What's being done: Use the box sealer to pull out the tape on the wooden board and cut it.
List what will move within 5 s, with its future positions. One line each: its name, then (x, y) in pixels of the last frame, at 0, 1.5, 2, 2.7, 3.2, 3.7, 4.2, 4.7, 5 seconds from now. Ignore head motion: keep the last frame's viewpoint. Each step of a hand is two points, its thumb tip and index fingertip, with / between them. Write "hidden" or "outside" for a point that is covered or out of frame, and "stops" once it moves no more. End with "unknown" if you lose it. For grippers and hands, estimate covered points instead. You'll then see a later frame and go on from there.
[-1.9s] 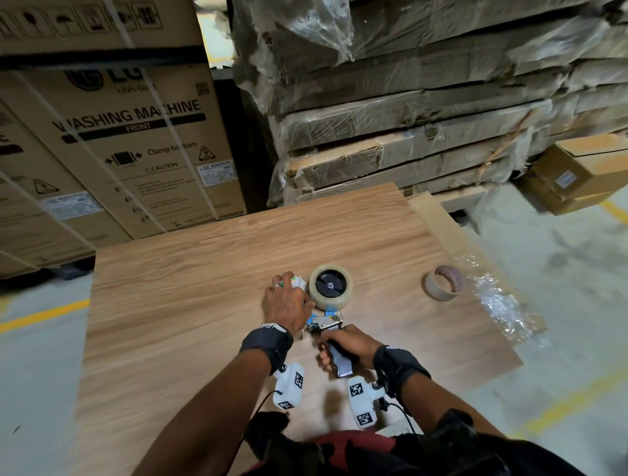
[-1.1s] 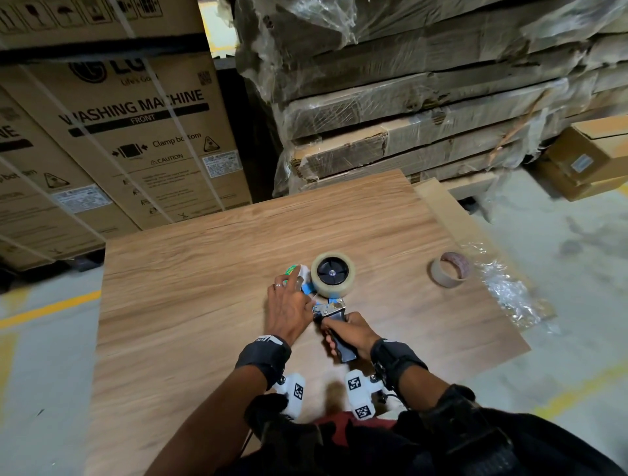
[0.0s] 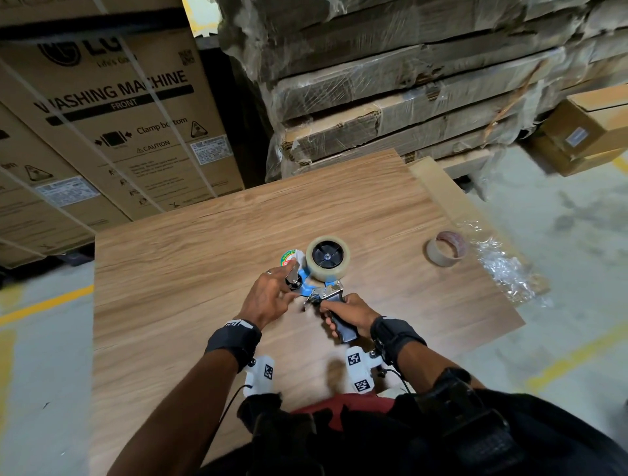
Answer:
handheld box sealer with clear tape roll: (324, 285) (315, 271) (323, 281) (322, 277) (326, 266) (318, 291) (313, 300) (314, 305) (313, 309)
left hand: (297, 300)/(292, 299) (279, 296)/(291, 278) (279, 295)/(286, 279) (276, 294)/(285, 289) (289, 279)/(294, 275) (285, 305)/(289, 303) (278, 314)/(283, 299) (281, 312)/(287, 295) (282, 313)/(286, 295)
right hand: (320, 309)/(326, 318) (303, 294)/(311, 292) (319, 307)/(344, 297) (320, 302)/(321, 306) (317, 297)/(317, 301) (309, 321)/(318, 335) (310, 334)/(323, 348) (311, 343)/(321, 353) (311, 347)/(322, 356)

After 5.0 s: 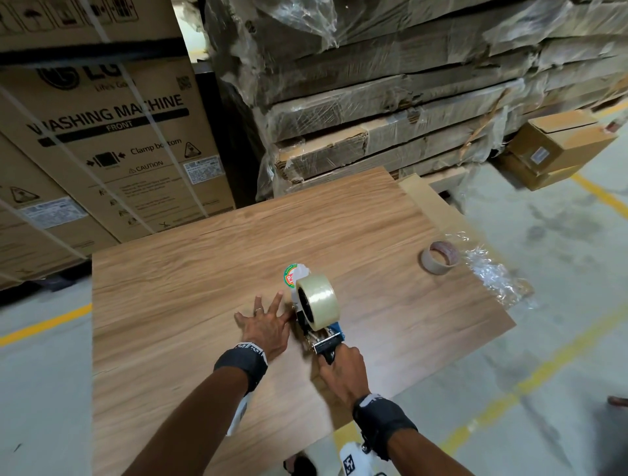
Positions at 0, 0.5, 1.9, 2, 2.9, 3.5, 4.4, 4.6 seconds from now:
handheld box sealer with clear tape roll: (320, 320) (323, 331) (331, 354) (334, 358) (345, 383) (355, 398) (364, 418) (361, 420)
left hand: (287, 326)/(290, 308) (289, 329)/(294, 306) (299, 350)/(300, 330) (301, 348)/(301, 331) (313, 377)/(308, 348) (314, 390)/(316, 364) (315, 402)/(321, 378) (315, 406)/(322, 379)
right hand: (320, 358)/(330, 366) (325, 370)/(337, 374) (332, 398)/(344, 400) (336, 406)/(348, 408) (347, 430)/(362, 439) (353, 445)/(363, 459) (365, 473)/outside (365, 473)/outside

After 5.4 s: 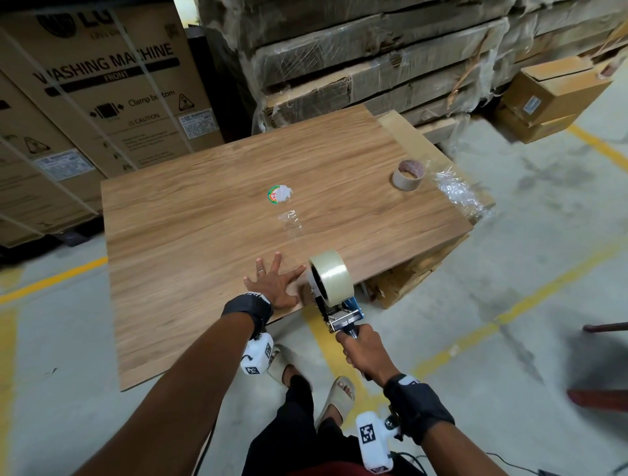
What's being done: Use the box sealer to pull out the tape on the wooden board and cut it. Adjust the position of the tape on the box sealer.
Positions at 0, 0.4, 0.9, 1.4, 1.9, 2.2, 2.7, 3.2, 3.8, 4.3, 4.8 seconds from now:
handheld box sealer with clear tape roll: (335, 296) (341, 311) (340, 319) (350, 341) (384, 311) (401, 285) (377, 224) (333, 200) (310, 177) (303, 163) (303, 159)
left hand: (295, 304)/(303, 269) (296, 303)/(304, 267) (298, 306)/(304, 267) (298, 308)/(305, 266) (298, 313)/(305, 268) (297, 313)/(304, 268) (297, 310)/(299, 269) (283, 222)/(273, 202) (275, 176)/(268, 154) (261, 168)/(264, 146) (262, 163)/(262, 157)
right hand: (337, 336)/(346, 347) (344, 351)/(351, 359) (342, 352)/(344, 360) (353, 380)/(358, 386) (375, 351)/(381, 366) (379, 313)/(384, 325) (352, 252)/(356, 265) (317, 224)/(320, 228) (295, 200)/(296, 202) (290, 185)/(290, 186) (290, 183)/(292, 184)

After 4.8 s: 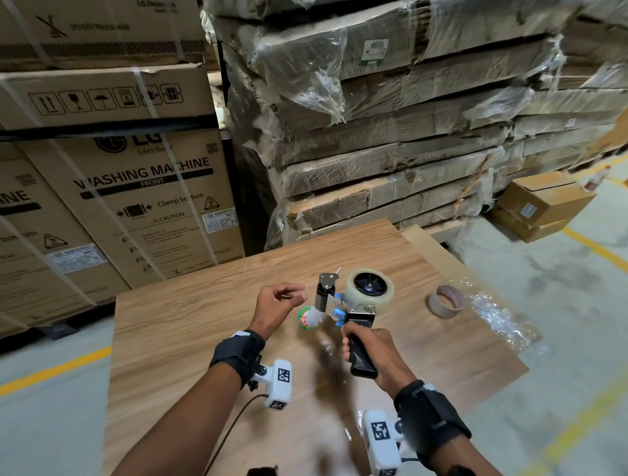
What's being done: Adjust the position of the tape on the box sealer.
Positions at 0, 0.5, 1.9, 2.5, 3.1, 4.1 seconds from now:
handheld box sealer with clear tape roll: (356, 308) (371, 295) (377, 277) (368, 277) (357, 269) (334, 257)
left hand: (303, 299)/(303, 291) (322, 292)/(324, 290) (325, 268)/(328, 272) (323, 253)/(320, 264) (311, 254)/(316, 256) (273, 271)/(278, 270)
right hand: (341, 334)/(343, 336) (361, 322)/(361, 325) (368, 297)/(365, 298) (366, 291)/(370, 293) (358, 283)/(362, 285) (331, 275)/(331, 277)

